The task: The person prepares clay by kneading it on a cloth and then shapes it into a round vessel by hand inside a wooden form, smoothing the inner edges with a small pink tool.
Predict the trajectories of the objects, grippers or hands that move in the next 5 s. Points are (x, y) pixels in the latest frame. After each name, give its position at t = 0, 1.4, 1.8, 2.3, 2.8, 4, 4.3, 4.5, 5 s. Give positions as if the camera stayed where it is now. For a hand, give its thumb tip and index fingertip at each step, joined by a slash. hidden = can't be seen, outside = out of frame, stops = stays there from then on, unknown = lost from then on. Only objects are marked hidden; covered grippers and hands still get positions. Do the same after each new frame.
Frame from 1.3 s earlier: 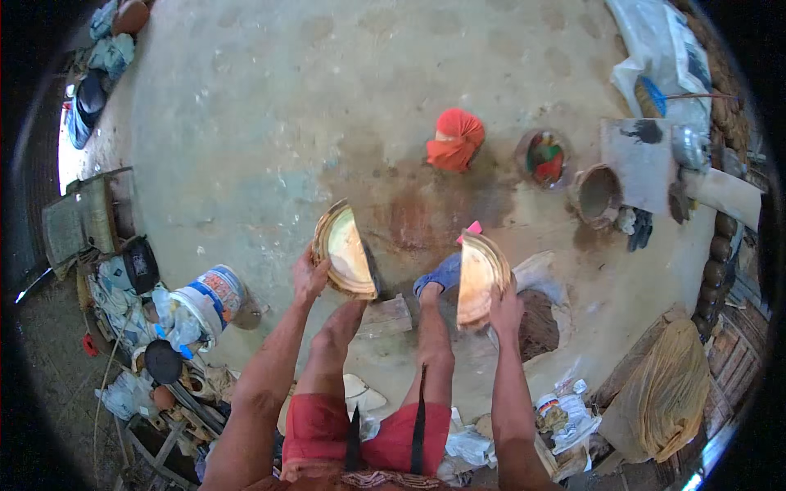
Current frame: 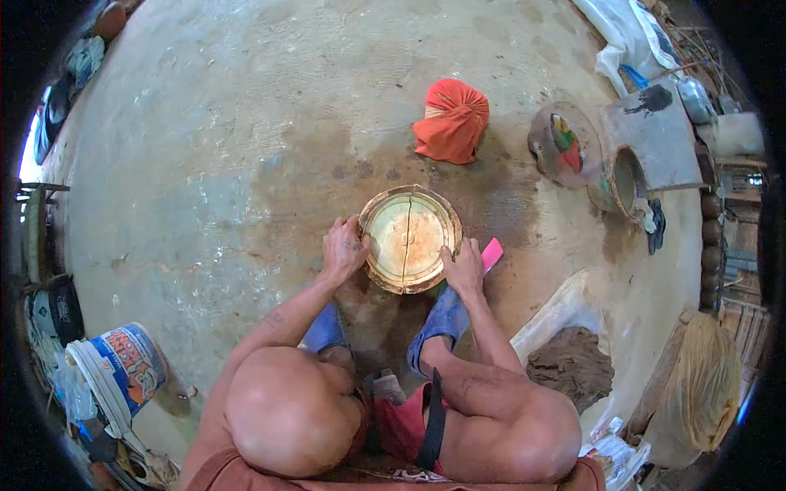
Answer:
semicircular wooden mold half: (384, 239) (377, 257) (376, 250) (378, 244) (381, 242) (366, 249) (345, 232) (350, 235) (364, 246)
semicircular wooden mold half: (432, 241) (429, 238) (426, 244) (427, 252) (428, 252) (429, 270) stops
orange cloth pouch: (452, 120) (452, 120) (452, 120) (452, 120) (452, 120) (419, 240) (383, 263) (386, 246) (414, 231)
left hand: (365, 237)/(357, 219) (371, 244)/(366, 224) (366, 237)/(358, 221) (407, 203)/(413, 189) (408, 202)/(411, 192) (418, 182)/(422, 191) (398, 189)/(402, 191) (395, 176)/(406, 194) (395, 171)/(407, 191)
right hand: (444, 249)/(461, 239) (435, 257)/(451, 246) (435, 256)/(453, 246) (439, 219)/(445, 206) (438, 217)/(444, 206) (433, 252)/(442, 244) (382, 273)/(388, 265) (385, 257)/(395, 247) (417, 240)/(430, 230)

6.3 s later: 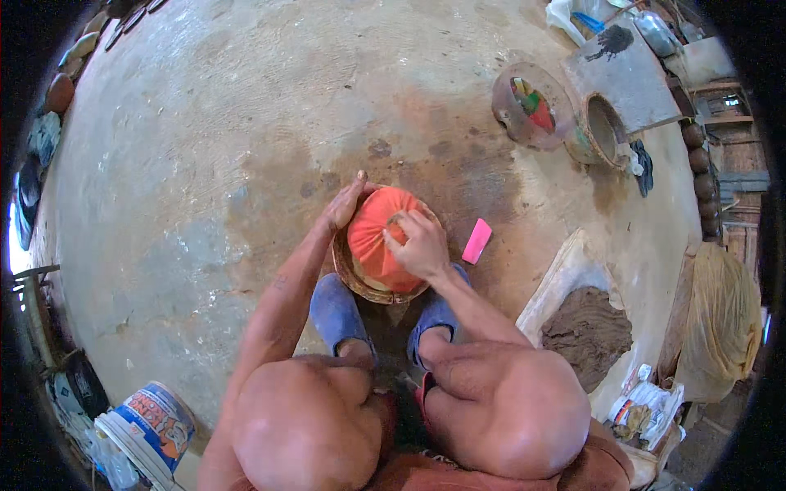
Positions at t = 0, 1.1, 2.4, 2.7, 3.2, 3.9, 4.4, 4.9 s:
semicircular wooden mold half: (348, 260) (367, 239) (349, 230) stops
orange cloth pouch: (387, 233) (411, 98) (392, 110) stops
lump of brown clay: hidden hidden hidden hidden hidden hidden (593, 339) (577, 378)
left hand: (361, 171)/(385, 189) (367, 182)/(378, 194) (276, 205)/(273, 195) (267, 183)/(267, 165) (229, 101)/(235, 78) (249, 168)/(265, 122) (252, 181)/(258, 123) (518, 286)/(527, 254)
right hand: (383, 238)/(390, 226) (405, 108)/(418, 109) (601, 319)/(616, 312) (597, 315)/(601, 320) (646, 350)/(653, 364) (603, 326)/(615, 328) (597, 325)/(605, 330) (576, 361)/(579, 376)

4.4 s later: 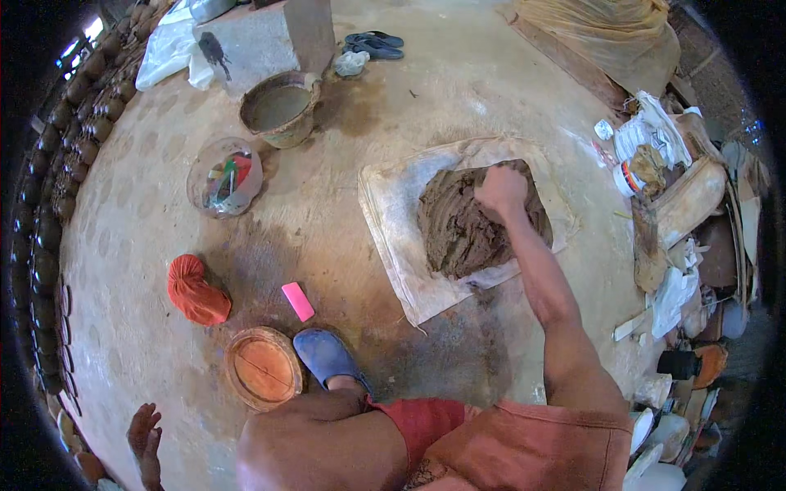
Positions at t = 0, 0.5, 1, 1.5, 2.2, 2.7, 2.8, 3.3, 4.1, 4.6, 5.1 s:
lump of brown clay: (494, 206) (506, 265) (307, 284) (294, 310) (245, 319) (213, 311) (240, 299) (184, 313) (108, 391) (93, 433) (133, 458)
left hand: (156, 429)/(142, 404) (296, 324)/(294, 287) (264, 278)/(304, 247) (262, 306)/(286, 278) (217, 317)/(235, 281) (204, 305)/(214, 267) (203, 305)/(219, 266) (162, 336)/(158, 269) (72, 405)/(55, 347) unknown
right hand: (478, 195)/(495, 185) (481, 257)/(506, 261) (367, 280)/(373, 231) (439, 215)/(470, 176) (459, 245)/(467, 227) (235, 278)/(238, 251) (227, 239)/(234, 211) (154, 325)/(156, 275) unknown

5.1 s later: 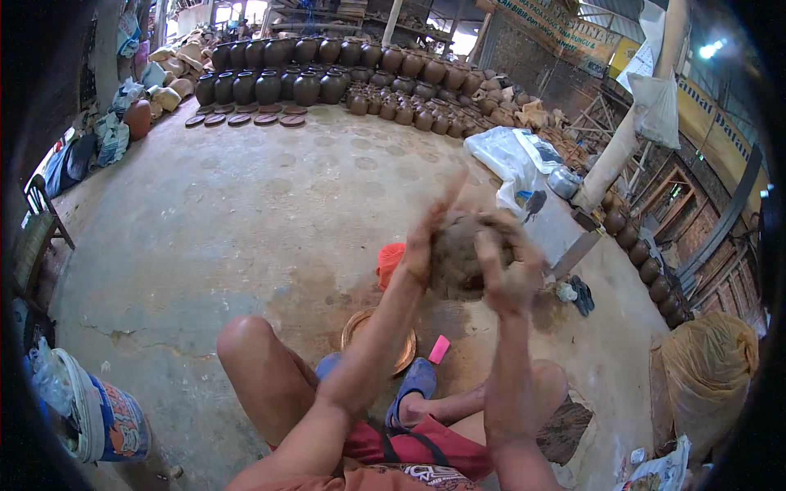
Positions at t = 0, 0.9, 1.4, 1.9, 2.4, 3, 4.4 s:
semicircular wooden mold half: (355, 329) (355, 329) (355, 329) (355, 329) (355, 329) (361, 344) (368, 344)
lump of brown clay: (468, 257) (428, 276) (460, 273) (427, 290) (460, 284) (398, 332) (382, 352)
left hand: (386, 189)/(426, 172) (409, 248)/(440, 230) (375, 235)/(396, 235) (388, 257)/(437, 253) (398, 226)/(411, 225) (386, 309)/(386, 318) (387, 296)/(390, 318)
right hand: (510, 228)/(512, 212) (455, 267)/(460, 234) (458, 267)/(473, 240) (421, 276)/(465, 213) (466, 272)/(475, 263) (385, 327)/(403, 308) (386, 314)/(390, 306)

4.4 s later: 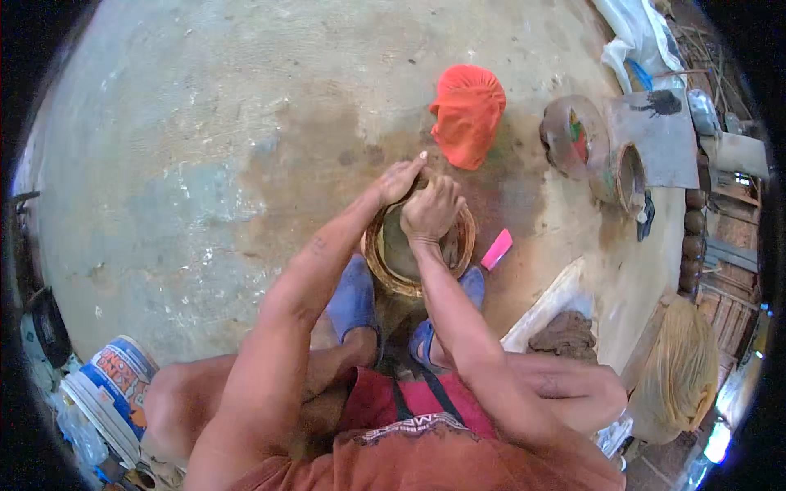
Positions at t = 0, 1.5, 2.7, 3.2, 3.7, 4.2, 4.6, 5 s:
semicircular wooden mold half: (389, 241) (382, 240) (363, 234) (365, 228) (371, 225) (370, 235) (375, 239) (374, 240)
left hand: (425, 152)/(422, 177) (419, 147)/(422, 168) (408, 155)/(413, 183) (411, 160)/(408, 184) (414, 155)/(410, 177) (416, 157)/(412, 178) (413, 151)/(405, 174) (406, 145)/(411, 171)
right hand: (422, 188)/(430, 173) (439, 159)/(466, 141) (373, 249)/(377, 262) (400, 241)/(413, 221) (406, 206)/(422, 184) (466, 180)/(483, 158) (439, 161)/(446, 148) (425, 149)/(441, 134)

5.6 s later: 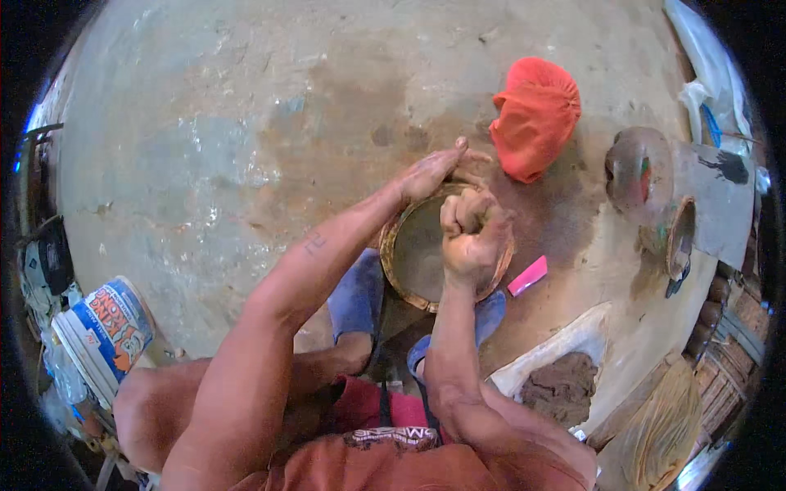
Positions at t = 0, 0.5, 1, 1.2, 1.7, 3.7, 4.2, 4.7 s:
semicircular wooden mold half: (411, 243) (403, 234) (415, 238) (407, 237) (408, 228) (416, 222) (423, 223) (418, 230)
semicircular wooden mold half: (484, 257) (484, 257) (475, 245) (465, 246) (465, 246) (465, 247) (476, 241) (474, 247)
lump of brown clay: (430, 247) (457, 240) (445, 245) stops
left hand: (461, 137)/(489, 160) (461, 133)/(483, 166) (477, 142)/(484, 168) (469, 148)/(474, 171) (470, 157)/(465, 165) (480, 183)/(470, 178) (491, 183)/(483, 176) (489, 183)/(478, 180)
right hand: (504, 212)/(475, 228) (415, 209)/(408, 233) (447, 207)/(485, 181) (454, 201)/(480, 176) (451, 201)/(487, 187) (480, 228)/(502, 241) (484, 242)/(510, 243) (484, 260)/(515, 191)

